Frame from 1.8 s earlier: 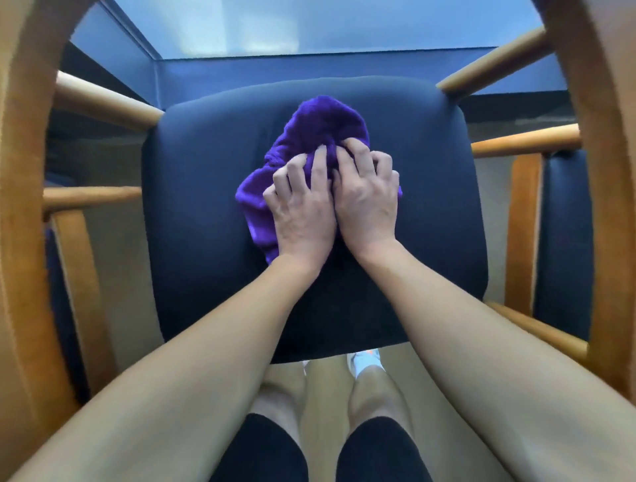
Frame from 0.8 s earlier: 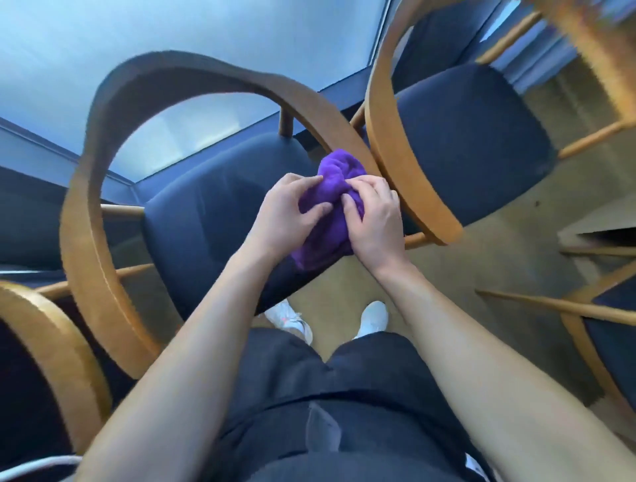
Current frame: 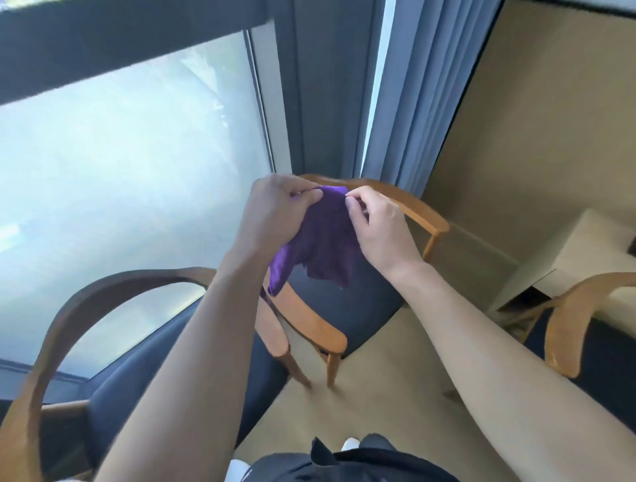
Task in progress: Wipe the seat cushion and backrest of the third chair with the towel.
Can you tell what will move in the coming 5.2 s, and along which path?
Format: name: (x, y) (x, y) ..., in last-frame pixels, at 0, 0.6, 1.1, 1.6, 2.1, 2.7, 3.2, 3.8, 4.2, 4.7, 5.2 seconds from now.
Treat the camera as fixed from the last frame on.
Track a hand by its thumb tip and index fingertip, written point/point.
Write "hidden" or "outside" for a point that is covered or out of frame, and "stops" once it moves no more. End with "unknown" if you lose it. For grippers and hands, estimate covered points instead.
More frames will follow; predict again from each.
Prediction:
purple towel: (320, 237) (369, 252) (371, 274) (378, 275) (371, 283) (384, 314) (394, 298) (393, 302) (387, 307) (382, 305) (367, 325)
left hand: (315, 190)/(323, 192) (366, 208)/(369, 207) (381, 234)/(365, 236) (390, 222)/(377, 231) (387, 233)/(389, 229) (352, 241)/(363, 237) (381, 275)/(385, 254) (370, 265)/(369, 257) (385, 272)/(381, 269) (366, 257)/(365, 259) (357, 230)/(357, 232)
right hand: (350, 196)/(344, 204) (397, 210)/(385, 202) (403, 225)/(390, 223) (409, 234)/(404, 235) (385, 265)/(381, 266) (385, 274)/(383, 263) (392, 260)/(396, 259) (394, 260)/(386, 262) (402, 255)/(387, 278) (402, 259)/(394, 277) (380, 285)/(377, 290)

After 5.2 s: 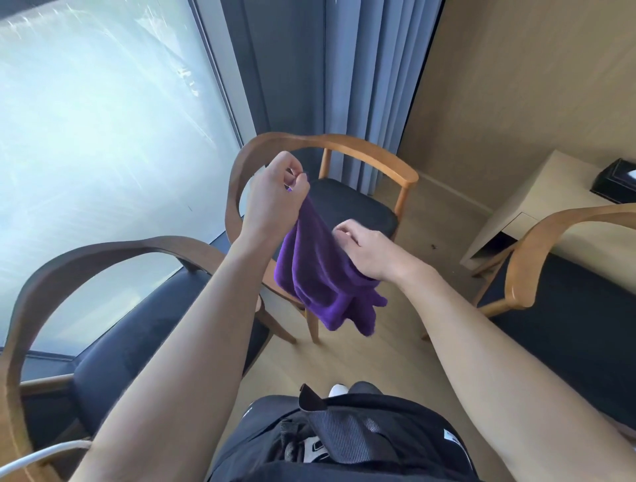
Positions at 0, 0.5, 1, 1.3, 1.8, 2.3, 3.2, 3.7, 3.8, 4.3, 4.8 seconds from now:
purple towel: (320, 270) (336, 263) (321, 251) (319, 260) (340, 233) (335, 257) (328, 244) (338, 250) (338, 250) (340, 241) (337, 246)
left hand: (300, 174)/(301, 177) (318, 271)/(320, 263) (323, 210)/(323, 223) (329, 202)/(328, 204) (307, 234)/(309, 245) (305, 224)/(291, 220) (265, 209)/(271, 202) (326, 206)/(320, 196) (328, 205)/(318, 198) (341, 206)/(326, 200) (316, 194)/(306, 198)
right hand: (331, 231)/(332, 237) (348, 206)/(343, 226) (338, 203)/(346, 201) (319, 229)/(321, 212) (342, 186)/(337, 179) (364, 224)/(374, 213) (401, 191)/(401, 186) (331, 209)/(330, 201) (335, 206)/(333, 198) (339, 202)/(338, 194) (341, 197)/(344, 185)

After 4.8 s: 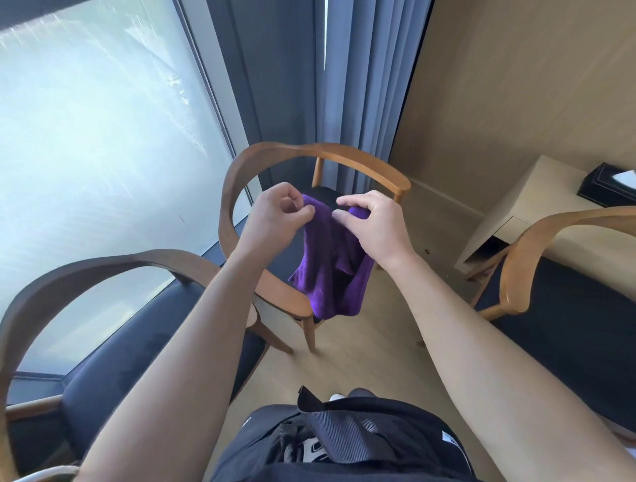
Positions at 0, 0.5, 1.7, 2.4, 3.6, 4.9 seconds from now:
purple towel: (333, 258) (316, 244) (337, 234) (378, 227) (355, 162) (369, 160)
left hand: (311, 207)/(301, 211) (243, 196)/(259, 190) (290, 207)/(318, 209) (354, 250)/(355, 235) (348, 166)/(346, 169) (351, 145)/(332, 149)
right hand: (336, 210)/(339, 197) (370, 216)/(378, 186) (347, 213)/(337, 207) (401, 185)/(386, 182) (362, 128)/(362, 131) (375, 156)/(365, 131)

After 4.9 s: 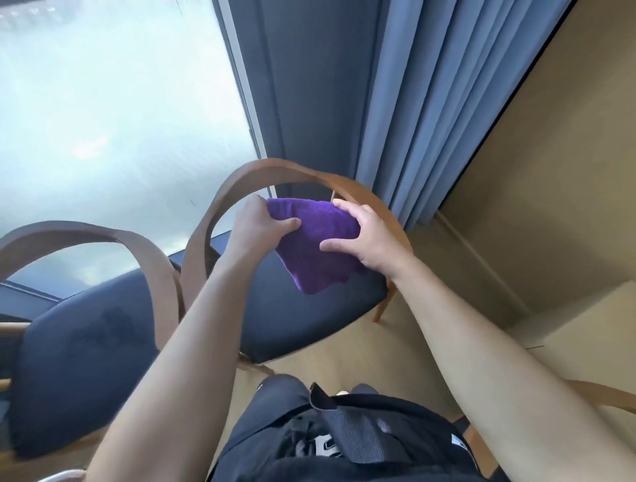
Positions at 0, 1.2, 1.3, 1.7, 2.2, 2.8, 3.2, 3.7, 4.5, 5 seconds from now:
purple towel: (316, 241) (302, 259) (302, 257) (298, 256) (281, 238) (308, 238) (312, 229) (311, 224) (250, 252) (250, 253)
left hand: (299, 218)/(276, 215) (286, 250)/(275, 244) (288, 250)/(280, 241) (294, 258)/(286, 251) (273, 235)/(268, 231) (303, 234)/(299, 229) (307, 224)/(306, 222) (305, 213)/(303, 215) (240, 251)/(235, 247) (242, 249)/(240, 247)
right hand: (319, 242)/(332, 203) (312, 244)/(315, 231) (311, 243)/(310, 231) (302, 256)/(304, 246) (281, 235)/(283, 227) (313, 232)/(313, 226) (318, 222)/(319, 217) (315, 211)/(315, 209) (250, 242)/(249, 238) (248, 245)/(248, 242)

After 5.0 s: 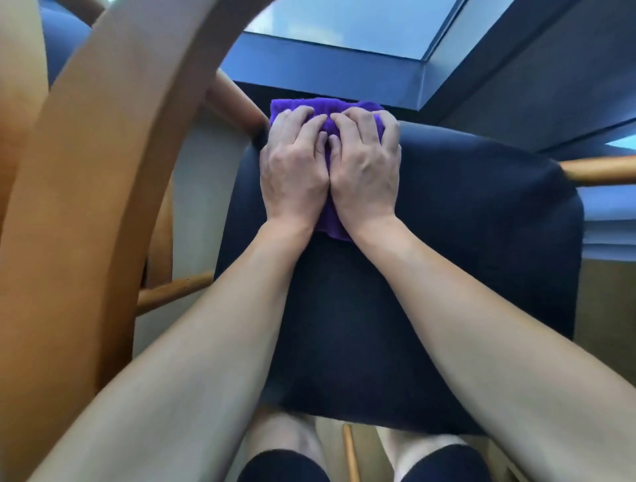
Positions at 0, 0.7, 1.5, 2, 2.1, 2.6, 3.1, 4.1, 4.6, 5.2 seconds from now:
purple towel: (329, 157) (326, 255) (344, 118) (342, 122) (344, 131) (322, 153) (274, 138) (231, 249) (237, 256) (252, 277)
left hand: (316, 136)/(315, 121) (311, 244)/(311, 223) (333, 88)/(333, 59) (326, 107)/(330, 82) (328, 117)/(332, 95) (303, 144)/(302, 116) (255, 131)/(238, 109) (210, 277)/(197, 253) (222, 349)/(203, 311) (264, 344)/(232, 314)
right hand: (336, 135)/(340, 119) (341, 237)/(337, 222) (353, 83)/(353, 61) (354, 96)/(355, 86) (354, 106)/(352, 96) (338, 131)/(335, 117) (263, 107)/(258, 95) (212, 235)/(196, 222) (205, 294)/(196, 242) (231, 282)/(223, 266)

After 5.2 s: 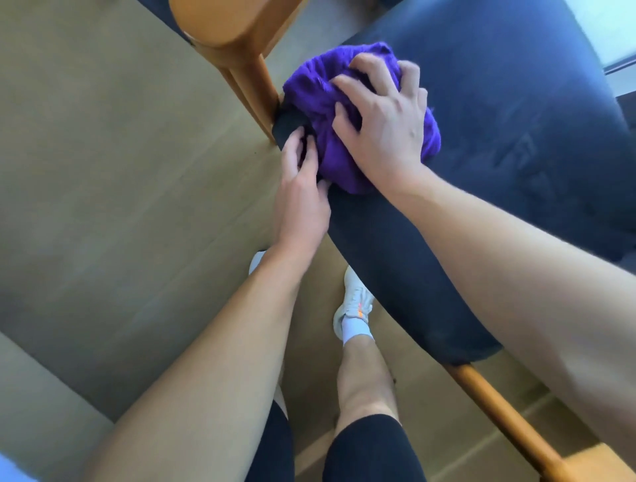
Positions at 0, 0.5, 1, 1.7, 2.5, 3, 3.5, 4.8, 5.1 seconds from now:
purple towel: (358, 114) (390, 221) (381, 165) (477, 208) (574, 111) (557, 117) (473, 187) (531, 239) (523, 255)
left hand: (316, 181)/(310, 136) (315, 180)/(310, 136) (321, 177)/(314, 139) (481, 184)/(466, 153) (586, 88)/(609, 64) (560, 101)/(573, 83) (476, 175)/(482, 157) (532, 234)/(546, 219) (530, 251)/(545, 233)
right hand: (345, 99)/(339, 86) (374, 214)/(381, 193) (362, 139)/(365, 118) (488, 204)/(509, 187) (585, 107)/(617, 94) (570, 113)/(590, 107) (487, 186)/(497, 179) (542, 245)/(550, 239) (537, 262)/(541, 256)

